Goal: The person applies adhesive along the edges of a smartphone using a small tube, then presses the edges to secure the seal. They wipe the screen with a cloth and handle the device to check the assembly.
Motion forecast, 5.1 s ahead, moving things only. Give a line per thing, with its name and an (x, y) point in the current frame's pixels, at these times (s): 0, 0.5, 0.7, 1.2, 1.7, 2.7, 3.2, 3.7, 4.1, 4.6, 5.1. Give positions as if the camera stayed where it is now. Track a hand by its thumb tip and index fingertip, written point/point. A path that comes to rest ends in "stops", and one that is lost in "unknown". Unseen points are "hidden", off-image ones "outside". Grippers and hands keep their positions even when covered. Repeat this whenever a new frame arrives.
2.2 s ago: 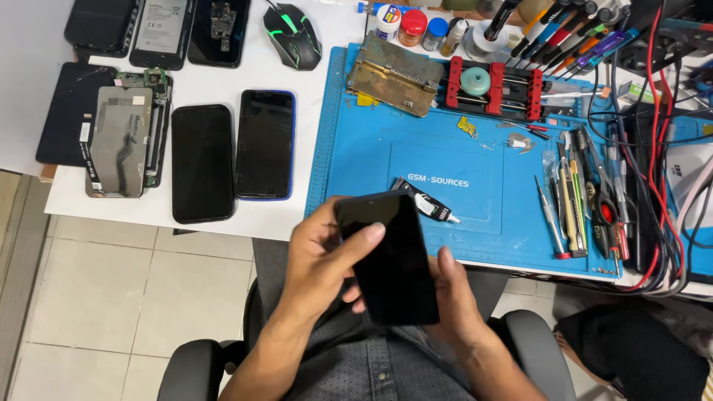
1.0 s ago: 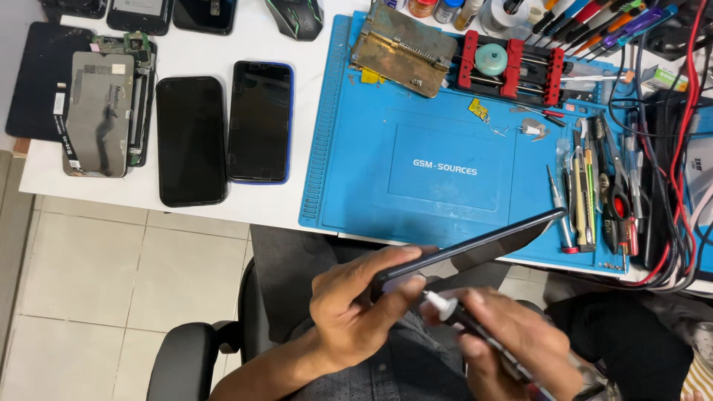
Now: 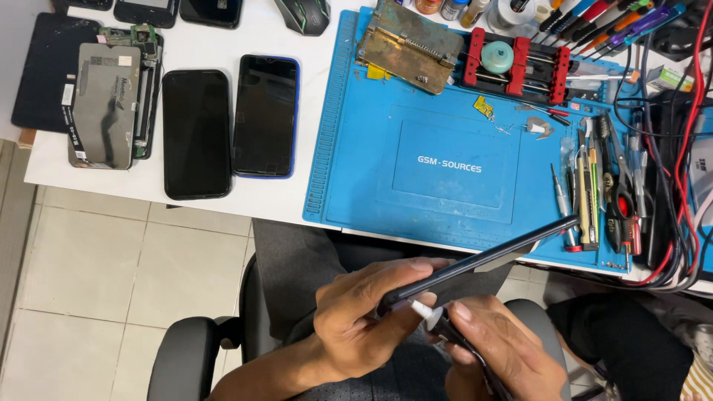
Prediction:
dark smartphone with purple wallpaper: (479, 260) (478, 261) (477, 262) (451, 233) (422, 200) (467, 272) (472, 283) (445, 244) (410, 193) (415, 194) (415, 194)
black glue tube with white nozzle: (468, 350) (468, 353) (469, 354) (583, 320) (540, 242) (480, 312) (465, 331) (552, 308) (568, 280) (529, 278) (522, 288)
left hand: (424, 302)/(424, 273) (415, 300)/(420, 280) (416, 306)/(421, 280) (402, 261)/(399, 231) (392, 214)/(389, 196) (434, 306)/(435, 277) (436, 323)/(442, 290) (407, 256)/(403, 227) (383, 188)/(362, 167) (472, 281)/(477, 274) (454, 282)/(453, 299)
right hand: (456, 346)/(452, 313) (453, 343)/(447, 311) (456, 343)/(448, 311) (615, 339)/(494, 300) (531, 234)/(502, 188) (711, 326)/(594, 351) (698, 400)/(595, 380) outside/(675, 313) outside/(666, 281) (685, 260)/(593, 289) (662, 257)/(576, 295)

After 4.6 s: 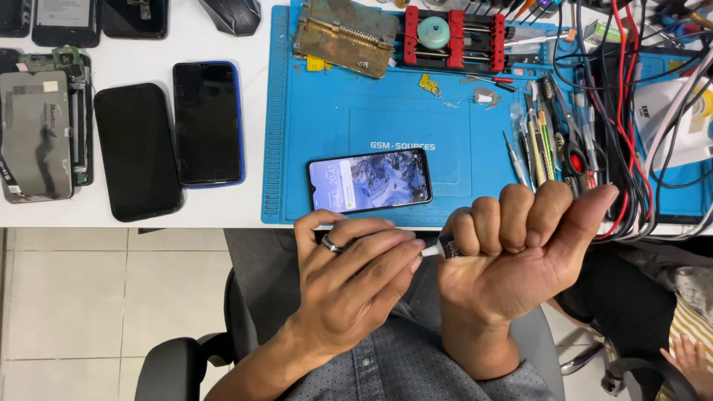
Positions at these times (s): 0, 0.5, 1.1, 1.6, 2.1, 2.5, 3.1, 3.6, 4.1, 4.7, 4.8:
black glue tube with white nozzle: (450, 246) (436, 258) (412, 286) (438, 313) (476, 266) (477, 264) (515, 244) (358, 233) (376, 275) (222, 226) (181, 236)
small white cap: (483, 98) (483, 98) (483, 98) (483, 98) (483, 98) (483, 98) (483, 98) (482, 98) (460, 134) hidden hidden
left hand: (418, 259)/(423, 252) (399, 263)/(402, 281) (396, 301)/(390, 310) (390, 284)/(394, 293) (440, 289)/(434, 281) (435, 281)/(437, 276) (415, 321)/(449, 292) (364, 255)/(372, 222) (385, 279)/(367, 248) (229, 238)/(207, 221) (183, 250)/(159, 234)
right hand: (611, 206)/(535, 249) (589, 206)/(517, 257) (574, 254)/(490, 296) (635, 306)/(546, 332) (583, 185)/(551, 246) (616, 213)/(559, 263) (604, 206)/(576, 236) (488, 105)/(494, 90) (466, 148)/(472, 144) (448, 214)/(454, 214) (462, 226)/(466, 222)

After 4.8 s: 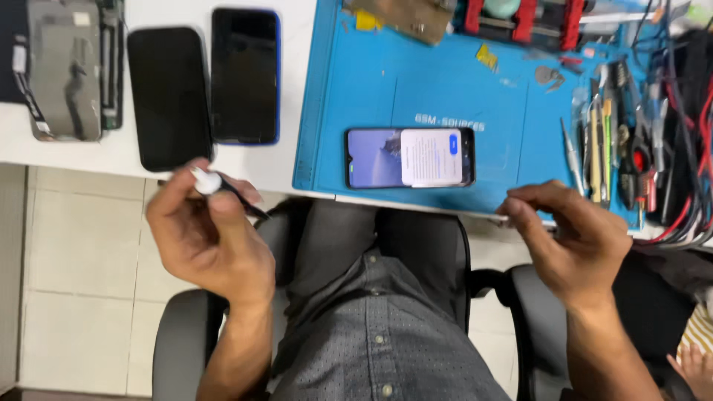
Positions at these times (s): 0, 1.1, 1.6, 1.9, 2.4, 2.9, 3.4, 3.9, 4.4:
black glue tube with white nozzle: (217, 187) (337, 237) (400, 292) (403, 289) (406, 289) (412, 283) (416, 279) (412, 262) (405, 264)
small white cap: hidden (386, 263) (437, 290) (443, 285) (444, 289) (459, 290) (439, 279) (437, 261) (432, 264)
left hand: (221, 203)/(195, 183) (351, 243)/(336, 226) (392, 279)/(399, 281) (398, 276)/(402, 279) (399, 276)/(403, 279) (406, 277)/(429, 278) (428, 291)/(424, 260) (435, 275)/(438, 254) (431, 282)/(434, 255)
right hand: (510, 210)/(515, 206) (393, 274)/(397, 274) (452, 307)/(446, 277) (459, 303)/(453, 271) (461, 306)/(452, 274) (472, 314)/(467, 287) (443, 299)/(448, 279) (503, 171)/(474, 143) (502, 179)/(464, 147)

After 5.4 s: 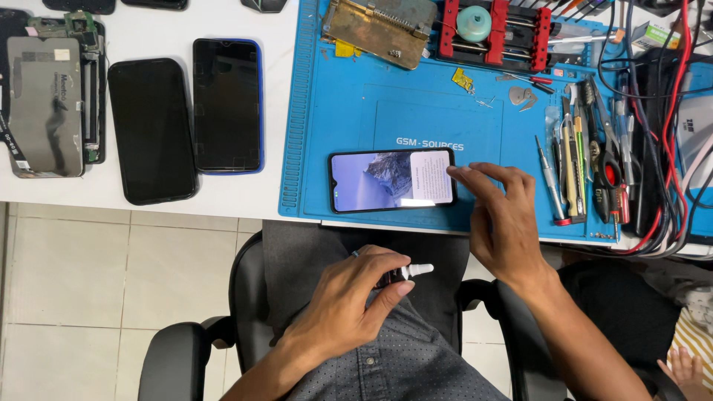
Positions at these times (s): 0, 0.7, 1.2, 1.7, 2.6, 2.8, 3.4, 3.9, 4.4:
black glue tube with white nozzle: (391, 276) (390, 287) (386, 291) (381, 257) (360, 246) (356, 247) (383, 276) (657, 291) (582, 234)
small white cap: (421, 270) (420, 282) (410, 295) hidden hidden (536, 165) stops
left hand: (407, 292)/(406, 269) (412, 309)/(404, 281) (402, 306)/(399, 289) (393, 277)/(382, 253) (361, 259)/(354, 259) (358, 252)/(353, 268) (372, 260)/(373, 285) (376, 236)/(353, 176) (368, 215)/(334, 158)
right hand: (492, 211)/(458, 177) (423, 299)/(420, 279) (404, 311)/(415, 297) (473, 241)/(477, 283) (504, 146)/(548, 166) (477, 181)/(504, 201) (395, 327)/(389, 301) (706, 378)/(673, 318) outside/(693, 283)

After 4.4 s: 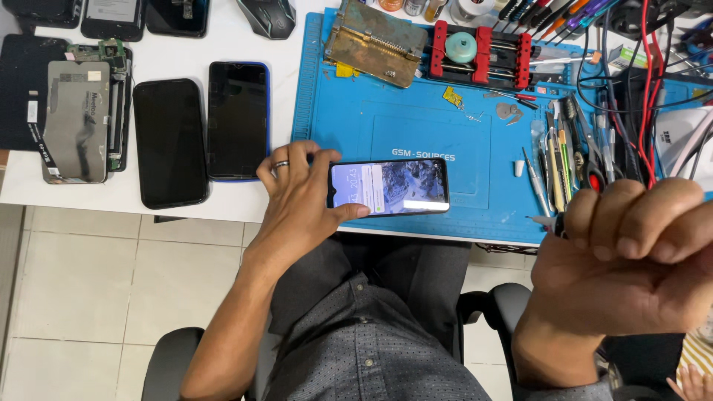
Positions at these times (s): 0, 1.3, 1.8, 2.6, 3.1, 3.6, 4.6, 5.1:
dark smartphone with purple wallpaper: (389, 187) (511, 276) (519, 282) (524, 290) (528, 296) (532, 302) (534, 307) (530, 311)
black glue tube with white nozzle: (560, 226) (482, 344) (488, 348) (504, 352) (514, 353) (528, 355) (556, 346) (562, 345)
left hand: (369, 221)/(338, 168) (452, 319)/(452, 291) (456, 327)/(457, 300) (468, 329)/(465, 307) (475, 335)/(468, 313) (479, 342)/(472, 317) (478, 344)/(475, 323) (474, 346)/(469, 322)
right hand: (712, 240)/(660, 267) outside/(596, 379) outside outside outside outside outside outside

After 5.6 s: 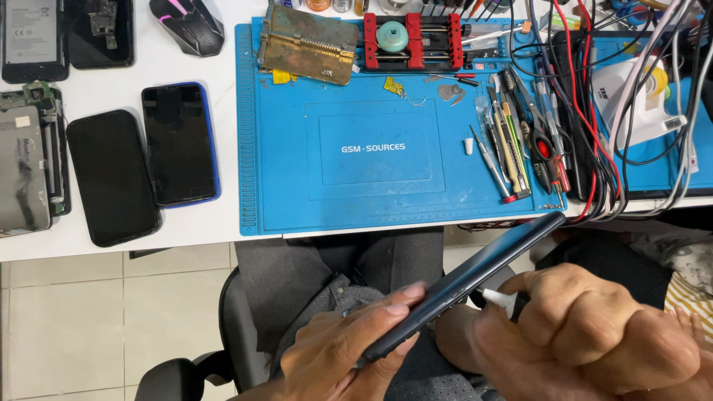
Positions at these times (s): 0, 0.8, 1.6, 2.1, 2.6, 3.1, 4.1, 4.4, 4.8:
dark smartphone with purple wallpaper: (462, 287) (453, 289) (450, 292) (448, 294) (447, 298) (446, 301) (445, 302) stops
black glue tube with white nozzle: (518, 305) (526, 295) (536, 289) (547, 283) (559, 277) (569, 273) (583, 262) (588, 259) (589, 256)
left hand: (412, 331)/(402, 307) (402, 331)/(392, 307) (398, 336)/(386, 312) (396, 338)/(384, 317) (396, 340)/(383, 320) (398, 347)/(383, 327) (396, 349)/(382, 327) (395, 350)/(379, 326) (390, 348)/(377, 328)
right hand: (677, 364)/(633, 376) (653, 361)/(635, 375) (675, 364)/(629, 362) (685, 381)/(626, 358) outside/(656, 365) outside/(663, 363) outside/(675, 348) outside/(677, 347) outside/(680, 343)

